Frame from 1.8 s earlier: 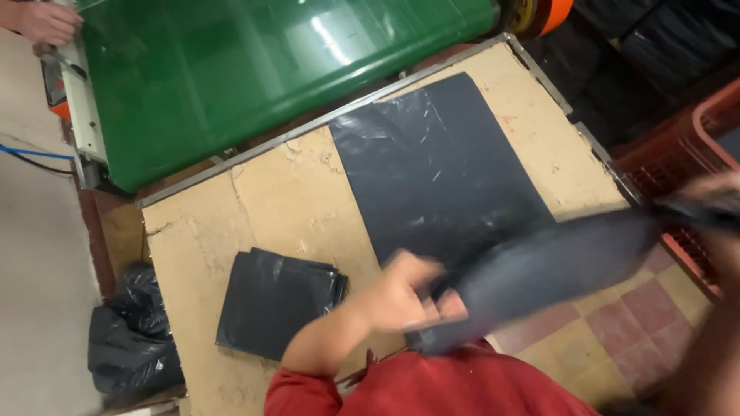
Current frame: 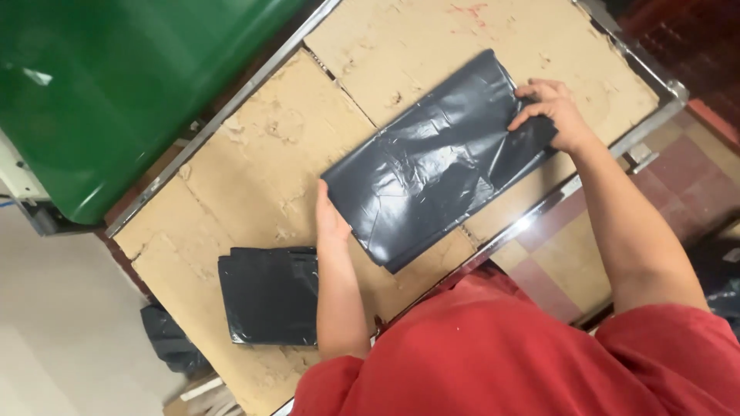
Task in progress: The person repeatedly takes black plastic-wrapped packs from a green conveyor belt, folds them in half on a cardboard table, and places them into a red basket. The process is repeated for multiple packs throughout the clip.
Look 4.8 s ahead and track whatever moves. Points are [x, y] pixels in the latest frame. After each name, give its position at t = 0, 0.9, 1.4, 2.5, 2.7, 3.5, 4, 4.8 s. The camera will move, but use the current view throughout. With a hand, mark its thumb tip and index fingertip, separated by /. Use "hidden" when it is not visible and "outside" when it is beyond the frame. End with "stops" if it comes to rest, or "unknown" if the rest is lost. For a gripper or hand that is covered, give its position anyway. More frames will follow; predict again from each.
black plastic bag pack: [434, 162] [440, 174] [473, 171] [498, 238] [453, 235] [227, 401] [250, 348] [270, 357]
black plastic bag pack: [271, 296] [271, 296] [271, 296] [271, 296] [271, 296] [284, 303] [292, 305] [288, 335]
left hand: [321, 179]/[338, 170] [423, 269]/[398, 236] [418, 135]/[431, 169] [445, 301]/[422, 287] [377, 310]/[345, 316] [229, 319]/[225, 325] [218, 340]/[219, 337] [253, 311]/[242, 313]
right hand: [517, 135]/[512, 126] [452, 175]/[449, 126] [497, 221]/[494, 232] [524, 186]/[522, 173] [488, 214]/[486, 184] [267, 307]/[260, 294] [297, 307]/[307, 288] [297, 333]/[281, 285]

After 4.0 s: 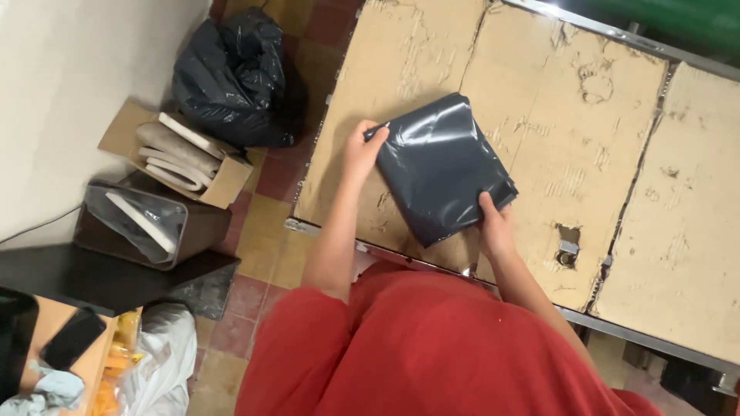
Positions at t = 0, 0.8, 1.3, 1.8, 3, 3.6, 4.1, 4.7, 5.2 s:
black plastic bag pack: [442, 168] [492, 194] outside outside outside hidden hidden hidden hidden
black plastic bag pack: [439, 179] [455, 195] [717, 238] outside hidden hidden hidden hidden hidden
left hand: [388, 130]/[381, 127] [478, 151]/[474, 141] [709, 230]/[699, 187] [739, 306]/[732, 310] [608, 231]/[605, 233] [443, 130]/[439, 130] [448, 125]/[444, 130] [449, 125]/[444, 132] [495, 87]/[492, 87]
right hand: [480, 188]/[486, 186] [495, 204]/[537, 165] outside outside outside [606, 212]/[648, 201] [597, 210]/[642, 198] [597, 210]/[641, 198] [633, 194]/[648, 190]

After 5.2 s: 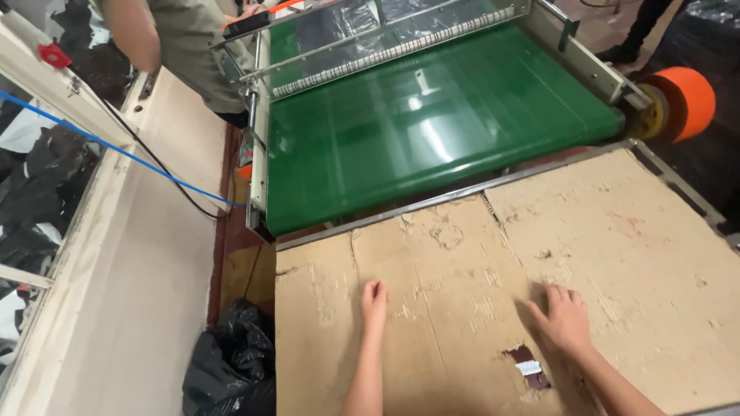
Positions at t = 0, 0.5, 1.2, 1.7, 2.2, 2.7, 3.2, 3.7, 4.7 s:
black plastic bag pack: [341, 35] [341, 35] [398, 120] [397, 290] [365, 313] [374, 286] [378, 280] [377, 275] [398, 352]
left hand: [384, 283]/[384, 283] [380, 223]/[388, 230] [360, 236]/[366, 236] outside [339, 284]/[322, 272] [348, 404]/outside [432, 309]/[415, 281] [348, 277]/[378, 275] [429, 333]/[414, 305]
right hand: [525, 299]/[540, 284] [523, 211]/[522, 212] [539, 201]/[544, 206] [527, 349]/[531, 306] [479, 285]/[480, 281] [492, 340]/[505, 337] [440, 241]/[458, 227] [429, 231]/[430, 224] [395, 327]/[389, 303]

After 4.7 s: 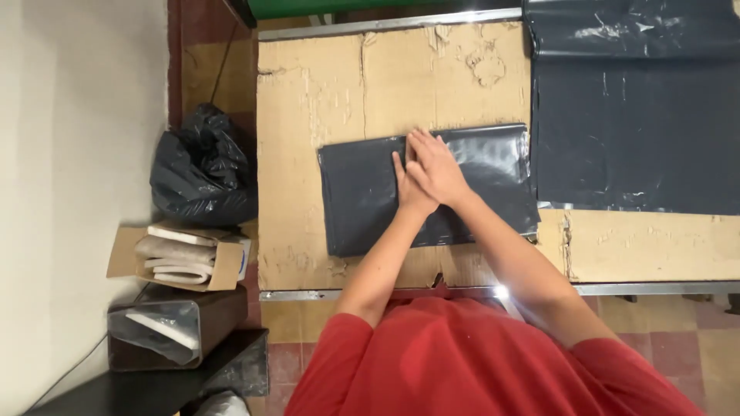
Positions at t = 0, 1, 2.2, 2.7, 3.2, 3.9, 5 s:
black plastic bag pack: [428, 191] [436, 197] [392, 197] stops
black plastic bag pack: [636, 92] [636, 92] [640, 47] [666, 90] [674, 193] [571, 121] [595, 164]
left hand: [444, 177]/[435, 144] [365, 177]/[377, 201] [572, 212]/[584, 152] [559, 208]/[602, 212] [702, 259]/[676, 254] [519, 47]/[496, 43] [553, 132]/[540, 114]
right hand: [412, 164]/[410, 136] [460, 245]/[452, 249] outside outside outside [678, 41]/[700, 34] [722, 104]/[728, 91]

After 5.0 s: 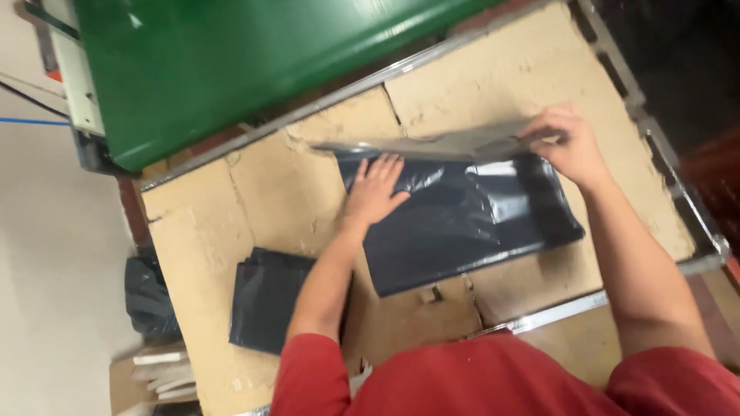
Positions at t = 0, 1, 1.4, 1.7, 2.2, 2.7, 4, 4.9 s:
black plastic bag pack: [272, 300] [272, 300] [272, 300] [272, 300] [272, 300] [272, 300] [298, 357] outside
black plastic bag pack: [462, 208] [472, 217] [473, 208] [499, 244] [527, 224] [496, 289] [287, 369] outside
left hand: [408, 196]/[397, 178] [434, 225]/[417, 189] [436, 298]/[426, 300] [466, 208]/[471, 236] [473, 203]/[451, 195] [402, 319]/[393, 319] [301, 332]/[280, 315] outside
right hand: [524, 145]/[522, 133] [447, 186]/[456, 153] [452, 305]/[444, 256] [516, 299]/[509, 305] [557, 261]/[547, 262] [506, 265]/[528, 264] [324, 345]/[338, 285] outside

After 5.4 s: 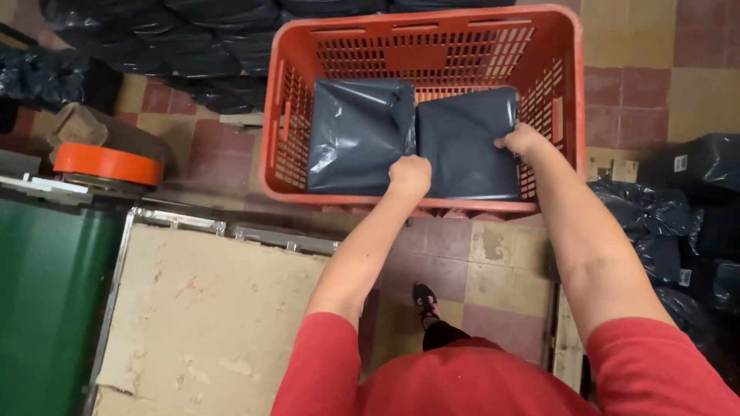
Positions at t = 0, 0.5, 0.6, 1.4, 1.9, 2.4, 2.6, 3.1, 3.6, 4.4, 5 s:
black plastic bag pack: [466, 144] [470, 151] [468, 151] [370, 270] hidden hidden hidden hidden hidden hidden hidden
left hand: [423, 175]/[419, 177] [509, 189]/[485, 195] [511, 183]/[490, 190] outside outside outside outside outside outside outside outside
right hand: [496, 146]/[503, 133] [451, 168]/[431, 129] [450, 169]/[430, 129] [262, 372]/[257, 368] outside outside outside outside outside outside/[152, 410] [80, 395]/[106, 372]

